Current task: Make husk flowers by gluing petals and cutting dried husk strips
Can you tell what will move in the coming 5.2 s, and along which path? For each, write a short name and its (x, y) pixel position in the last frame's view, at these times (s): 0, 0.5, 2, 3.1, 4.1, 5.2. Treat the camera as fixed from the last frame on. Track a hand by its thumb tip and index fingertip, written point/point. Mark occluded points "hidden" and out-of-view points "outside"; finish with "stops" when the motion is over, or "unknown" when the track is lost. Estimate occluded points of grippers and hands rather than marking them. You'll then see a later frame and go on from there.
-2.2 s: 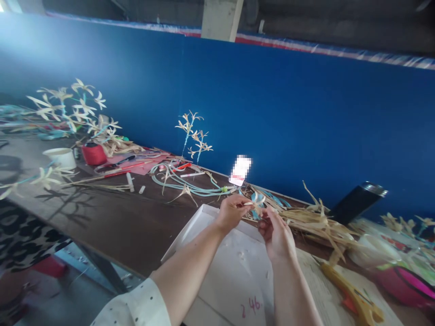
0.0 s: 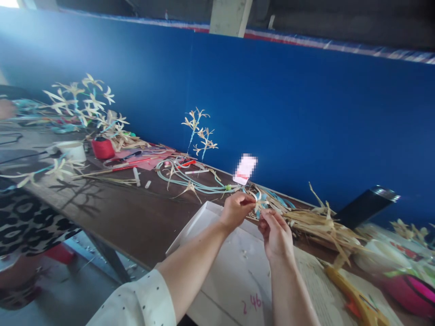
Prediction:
left hand: (255, 204)/(255, 202) (254, 204)/(255, 202) (253, 202)/(253, 200) (257, 208)/(259, 207) (263, 206)/(256, 205) (263, 205)/(261, 206)
right hand: (264, 210)/(265, 213) (262, 210)/(264, 214) (260, 210)/(261, 213) (271, 210)/(274, 204) (258, 209)/(256, 208) (258, 210)/(255, 209)

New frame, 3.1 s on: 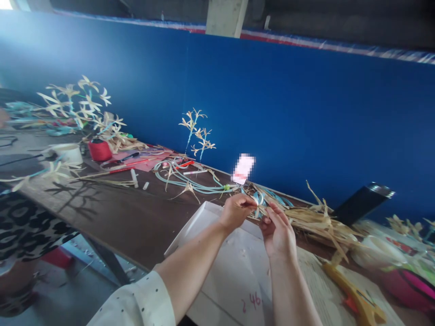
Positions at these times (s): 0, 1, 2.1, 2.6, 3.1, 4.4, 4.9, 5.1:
left hand: (255, 207)/(257, 206) (261, 204)/(254, 204) (261, 204)/(259, 205) (260, 205)/(258, 207) (262, 205)/(259, 207) (264, 209)/(261, 206) (261, 211)/(262, 209) (262, 214)/(264, 214)
right hand: (269, 209)/(271, 202) (256, 208)/(254, 207) (256, 209)/(254, 208) (255, 209)/(253, 209) (255, 209)/(253, 208) (258, 210)/(260, 202) (266, 208)/(269, 203) (266, 207)/(269, 203)

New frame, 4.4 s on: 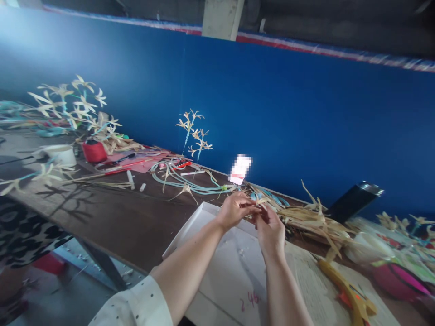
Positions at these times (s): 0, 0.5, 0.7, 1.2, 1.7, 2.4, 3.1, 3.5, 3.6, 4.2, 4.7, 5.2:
small dried husk flower: (260, 206) (262, 206) (264, 204) (264, 205) (263, 206) (257, 208) (256, 208) (257, 208) (257, 208) (260, 210) (264, 211) (266, 212)
left hand: (261, 209)/(258, 206) (258, 210)/(259, 208) (259, 214)/(261, 213) (255, 212)/(259, 213) (254, 211)/(257, 213) (250, 194)/(251, 201) (254, 197)/(250, 204) (252, 198)/(249, 204) (252, 198)/(248, 204) (248, 191)/(248, 190) (268, 214)/(265, 206) (264, 214)/(266, 212)
right hand: (255, 209)/(257, 202) (262, 207)/(265, 202) (263, 207)/(265, 202) (262, 206)/(263, 204) (263, 207)/(259, 205) (256, 210)/(254, 209) (256, 209)/(254, 208) (256, 209)/(255, 209) (256, 209)/(255, 210) (259, 210)/(258, 209) (262, 215)/(258, 216) (263, 214)/(260, 210)

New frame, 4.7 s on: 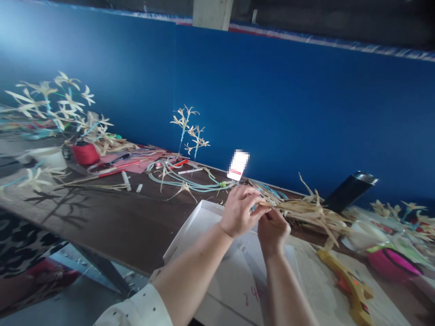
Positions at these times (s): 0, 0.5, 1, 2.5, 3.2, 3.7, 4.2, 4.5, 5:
left hand: (268, 209)/(265, 201) (264, 209)/(266, 207) (266, 212)/(267, 211) (243, 187)/(246, 184) (248, 187)/(250, 194) (260, 207)/(259, 204) (255, 206)/(258, 208) stops
right hand: (262, 209)/(258, 211) (263, 209)/(260, 205) (264, 211)/(262, 205) (263, 200)/(262, 204) (262, 201)/(262, 209) (268, 201)/(266, 197) (262, 201)/(260, 198) stops

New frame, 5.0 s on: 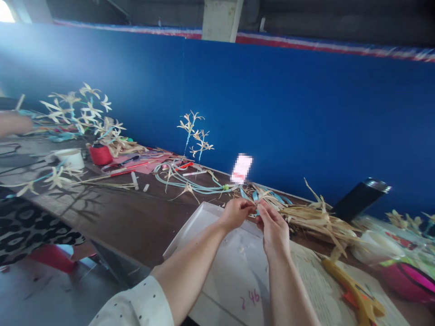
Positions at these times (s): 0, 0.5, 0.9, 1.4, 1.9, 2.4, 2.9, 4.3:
small dried husk flower: (260, 204) (260, 207) (256, 200) (248, 191) (238, 179) (217, 164) (177, 177) (177, 177)
left hand: (255, 208)/(256, 211) (257, 213)/(260, 213) (252, 204)/(255, 205) (244, 197)/(245, 197) (240, 187)/(239, 188) (219, 175)/(217, 176) (182, 185)/(179, 186) (180, 186)/(179, 188)
right hand: (260, 206)/(261, 199) (259, 205)/(258, 206) (256, 206)/(257, 200) (251, 207)/(257, 202) (246, 209)/(250, 204) (243, 211)/(243, 208) (241, 212)/(240, 209) (238, 215)/(237, 212)

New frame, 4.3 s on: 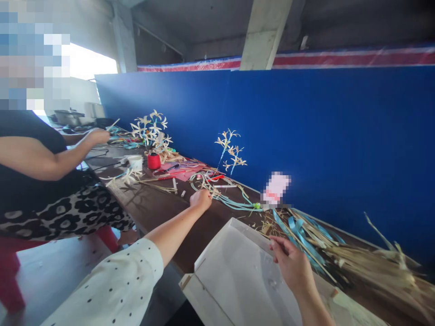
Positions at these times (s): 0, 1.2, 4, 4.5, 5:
left hand: (212, 197)/(210, 198) (241, 195)/(240, 197) unknown
right hand: (272, 240)/(270, 237) (283, 236)/(280, 232) (301, 245)/(302, 235) (303, 242)/(305, 236) unknown

